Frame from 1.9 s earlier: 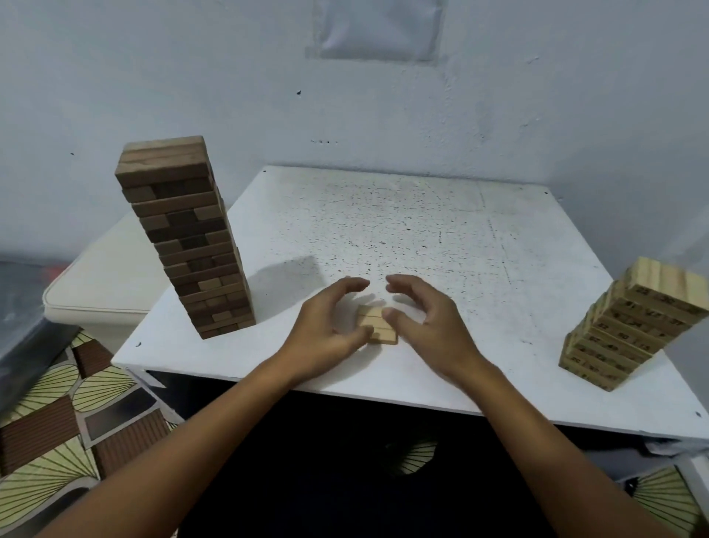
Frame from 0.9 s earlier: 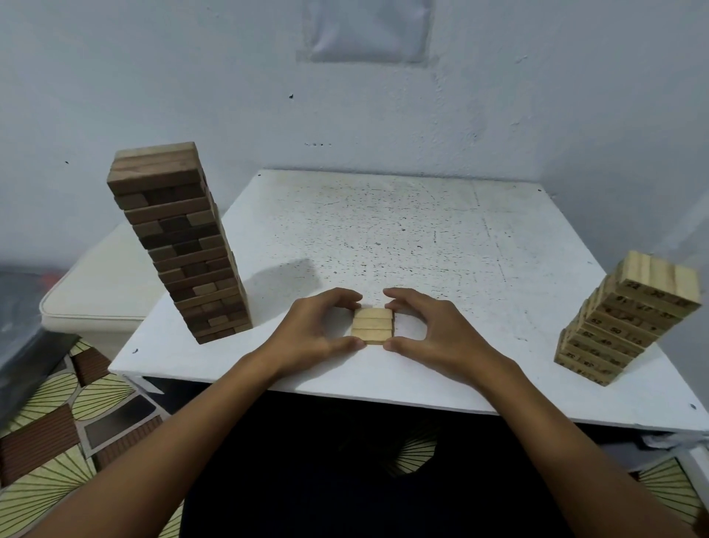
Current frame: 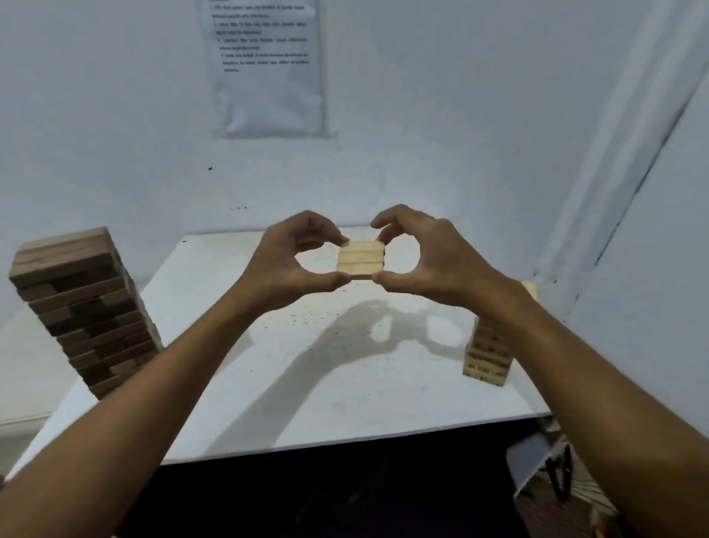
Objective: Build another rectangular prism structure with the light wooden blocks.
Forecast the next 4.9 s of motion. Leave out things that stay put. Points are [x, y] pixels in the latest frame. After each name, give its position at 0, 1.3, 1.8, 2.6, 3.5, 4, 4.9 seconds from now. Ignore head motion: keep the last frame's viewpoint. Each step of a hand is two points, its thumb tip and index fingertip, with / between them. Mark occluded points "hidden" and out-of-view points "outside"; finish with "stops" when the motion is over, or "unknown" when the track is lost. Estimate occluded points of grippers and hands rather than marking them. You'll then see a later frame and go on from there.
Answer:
row of three light wooden blocks: [361, 258] [516, 282] stops
left hand: [352, 277]/[339, 241] [505, 294]/[502, 265] [501, 295]/[502, 264] [484, 258]/[490, 262] [480, 260]/[497, 262] [477, 257]/[489, 265] [474, 278]/[520, 292]
right hand: [374, 277]/[372, 228] [526, 302]/[536, 257] [525, 304]/[536, 254] [595, 264]/[531, 268] [565, 275]/[511, 284] [564, 279]/[511, 290] [568, 283]/[494, 286]

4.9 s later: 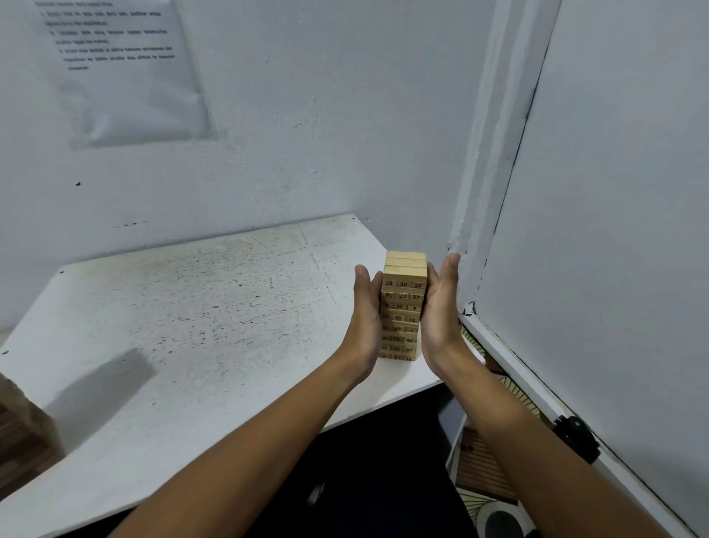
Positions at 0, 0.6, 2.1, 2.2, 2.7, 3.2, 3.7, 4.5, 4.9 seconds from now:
left hand: [364, 264]/[414, 270] [353, 289]/[400, 293] [384, 364]/[368, 294] [390, 368]/[370, 292] [395, 362]/[389, 296] [397, 360]/[391, 300] [350, 286]/[373, 286] [360, 296]/[407, 295] [351, 284]/[395, 286]
right hand: [446, 256]/[388, 269] [458, 292]/[403, 303] [418, 361]/[436, 289] [405, 369]/[434, 287] [398, 359]/[434, 281] [396, 356]/[428, 282] [457, 292]/[434, 289] [434, 299]/[386, 297] [443, 281]/[409, 285]

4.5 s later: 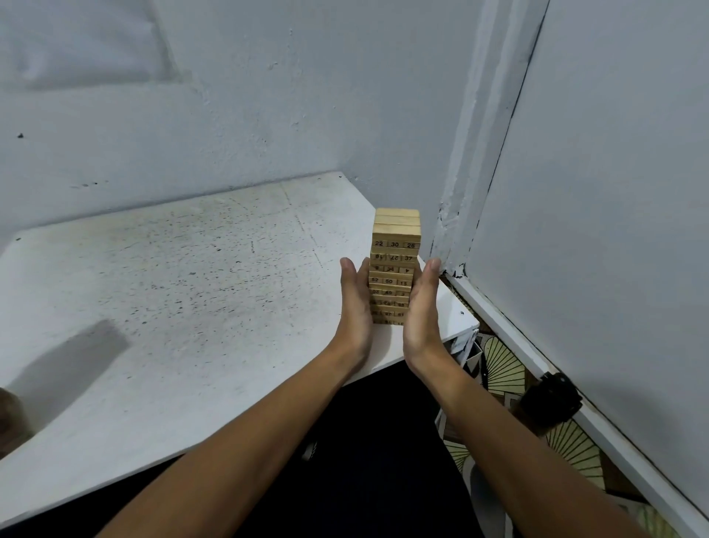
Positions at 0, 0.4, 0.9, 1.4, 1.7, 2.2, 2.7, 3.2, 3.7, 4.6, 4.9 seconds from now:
left hand: [348, 259]/[399, 256] [338, 245]/[386, 247] [343, 230]/[400, 234] [345, 232]/[402, 233] [342, 228]/[399, 234] [335, 208]/[398, 218] [341, 206]/[402, 216] [341, 197]/[399, 208] [348, 196]/[396, 198] [386, 327]/[376, 254] [388, 325]/[381, 256]
right hand: [428, 260]/[377, 259] [439, 239]/[401, 246] [440, 233]/[382, 229] [439, 226]/[377, 233] [441, 227]/[380, 233] [446, 218]/[392, 228] [436, 210]/[377, 217] [440, 209]/[389, 230] [432, 211]/[384, 235] [390, 327]/[427, 232] [385, 325]/[420, 229]

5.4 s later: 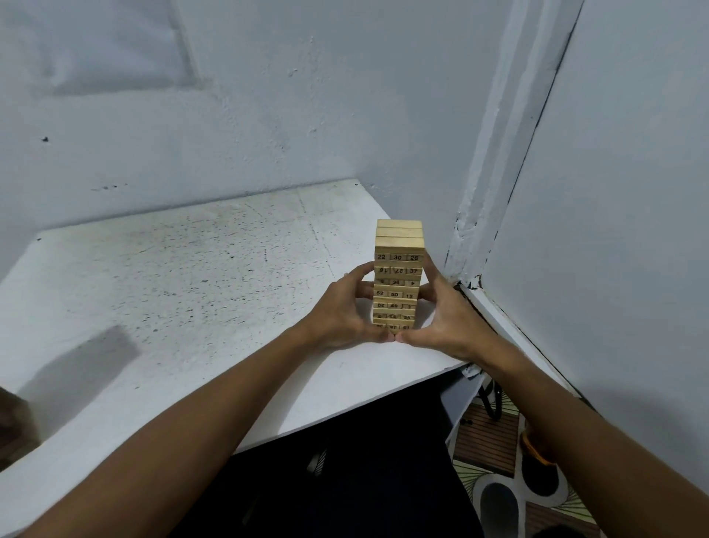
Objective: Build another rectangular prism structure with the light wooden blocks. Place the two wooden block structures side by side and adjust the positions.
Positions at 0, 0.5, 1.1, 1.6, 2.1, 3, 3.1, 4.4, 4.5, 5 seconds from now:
row of three light wooden blocks: [400, 233] [340, 217] [277, 191] [263, 172] [263, 161] stops
light numbered wooden block tower: [397, 280] [343, 260] [287, 231] [273, 209] [273, 199] stops
dark brown wooden block tower: [16, 427] [16, 427] [16, 427] [16, 427] [16, 427] [16, 427] [16, 427] [16, 427] [16, 427] outside
left hand: [393, 338]/[384, 271] [349, 318]/[335, 258] [299, 284]/[283, 237] [286, 260]/[268, 219] [283, 248]/[267, 211] [274, 280]/[241, 240] [273, 305]/[244, 260] outside outside outside
right hand: [391, 335]/[420, 245] [344, 316]/[357, 236] [295, 282]/[298, 215] [281, 255]/[283, 197] [279, 243]/[283, 186] [299, 271]/[315, 215] [293, 289]/[302, 234] outside outside [1, 474]/outside

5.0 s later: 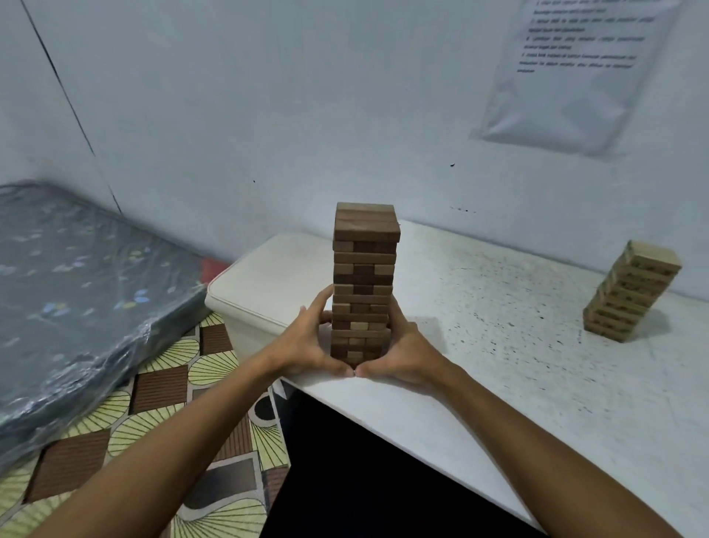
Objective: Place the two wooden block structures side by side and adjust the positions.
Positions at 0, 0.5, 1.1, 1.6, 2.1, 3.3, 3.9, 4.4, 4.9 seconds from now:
dark brown wooden block tower: [363, 286] [367, 286] [435, 293] [504, 305] [537, 313] [548, 317] stops
left hand: [354, 372]/[345, 291] [359, 371]/[354, 300] [414, 373]/[420, 313] [472, 386]/[482, 325] [497, 396]/[514, 336] [490, 321]/[533, 327] [490, 276]/[518, 279] [505, 283]/[541, 287] [509, 211]/[530, 225]
right hand: [359, 373]/[372, 285] [362, 370]/[367, 289] [418, 376]/[430, 298] [479, 388]/[498, 313] [503, 399]/[529, 320] [585, 348]/[528, 318] [629, 318]/[563, 295] [610, 315]/[544, 290] [700, 269]/[610, 250]

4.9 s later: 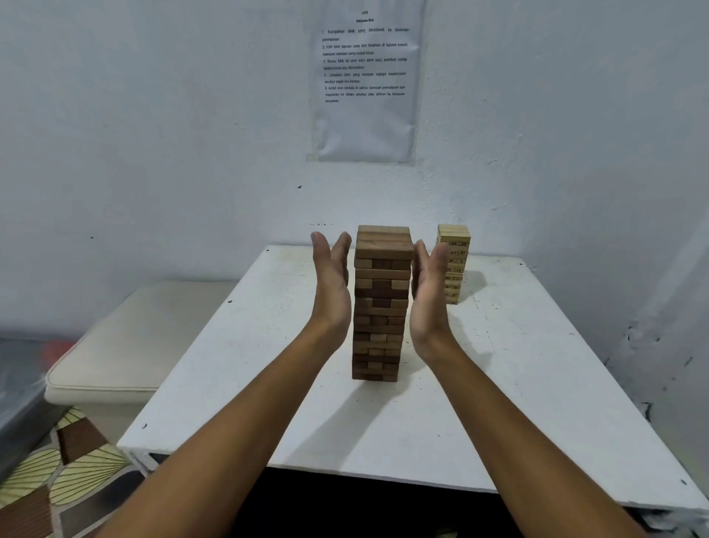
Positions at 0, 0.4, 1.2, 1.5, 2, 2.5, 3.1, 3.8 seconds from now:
left hand: [317, 225]/[352, 230] [331, 225]/[364, 228] [328, 212]/[359, 219] [329, 213]/[357, 220] [314, 235]/[348, 245] [331, 261]/[384, 266] [328, 266]/[356, 269] [307, 258]/[336, 251]
right hand: [441, 242]/[413, 237] [425, 241]/[379, 234] [426, 218]/[384, 240] [424, 221]/[385, 237] [439, 238]/[405, 238] [429, 250]/[364, 257] [431, 272]/[383, 270] [456, 256]/[429, 252]

